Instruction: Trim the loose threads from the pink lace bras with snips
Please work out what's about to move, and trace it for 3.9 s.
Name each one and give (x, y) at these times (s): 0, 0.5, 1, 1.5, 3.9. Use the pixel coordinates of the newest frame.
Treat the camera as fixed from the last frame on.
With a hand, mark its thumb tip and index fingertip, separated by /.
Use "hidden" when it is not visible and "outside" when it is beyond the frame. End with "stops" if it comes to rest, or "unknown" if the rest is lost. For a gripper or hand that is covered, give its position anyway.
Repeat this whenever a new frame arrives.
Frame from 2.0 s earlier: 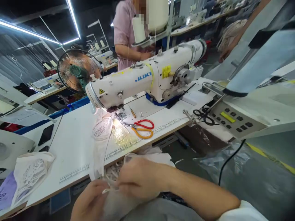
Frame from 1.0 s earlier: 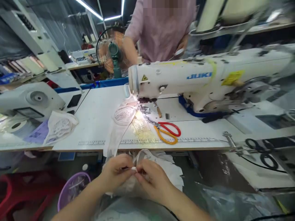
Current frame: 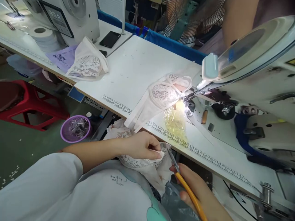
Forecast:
scissors with red and orange handles: (180, 176) (176, 176) (177, 176) (180, 178) (190, 201)
pale pink lace bra: (145, 163) (146, 163) (148, 164) (150, 164) (151, 168)
left hand: (161, 158)/(156, 156) (161, 157)/(156, 155) (166, 157)/(163, 156) (171, 161)/(164, 159) (143, 149)/(145, 148)
right hand: (182, 195)/(182, 187) (176, 194)/(178, 189) (177, 194)/(182, 189) (181, 198)/(178, 189) (173, 189)/(174, 188)

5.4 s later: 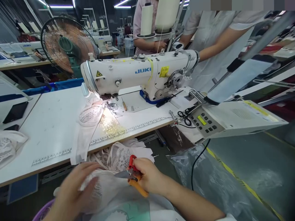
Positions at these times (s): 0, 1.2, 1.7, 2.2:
scissors with red and orange handles: (134, 176) (143, 168) (141, 166) (144, 161)
pale pink lace bra: (105, 187) (120, 162) (120, 160) (122, 162)
left hand: (95, 178)/(100, 167) (121, 156)/(120, 160) stops
right hand: (130, 177)/(140, 175) (138, 178)/(145, 169) (134, 176)/(145, 170) (134, 165)/(137, 157)

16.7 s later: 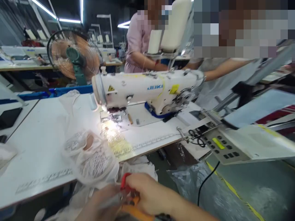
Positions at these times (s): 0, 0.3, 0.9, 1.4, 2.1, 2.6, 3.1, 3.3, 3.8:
scissors with red and orange handles: (128, 198) (131, 181) (125, 180) (125, 179) (144, 209) (137, 207) (149, 192) (144, 199) (147, 184)
pale pink lace bra: (92, 161) (93, 160) (93, 159) (96, 155) (93, 157) (93, 159) (92, 156) stops
left hand: (130, 197)/(131, 193) (119, 202)/(114, 216) (119, 196)/(115, 209) (122, 192)/(117, 207) (120, 185)/(116, 196) (121, 190)/(116, 199) (125, 198)/(126, 203) (127, 205)/(130, 201) (109, 196)/(116, 192)
right hand: (127, 208)/(130, 196) (121, 191)/(129, 190) (117, 193)/(126, 185) (123, 190)/(127, 181) outside outside (136, 205)/(146, 196) (136, 207)/(141, 197) (140, 190)/(143, 184)

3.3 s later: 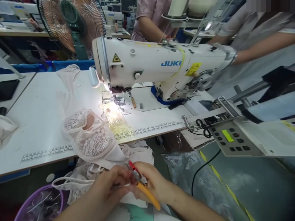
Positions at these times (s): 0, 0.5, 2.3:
scissors with red and orange handles: (141, 183) (145, 170) hidden
pale pink lace bra: (92, 140) (92, 139) (82, 153)
left hand: (124, 186)/(127, 183) (107, 176)/(114, 173) (95, 175)/(95, 166)
right hand: (133, 189)/(138, 180) (138, 175)/(141, 169) unknown

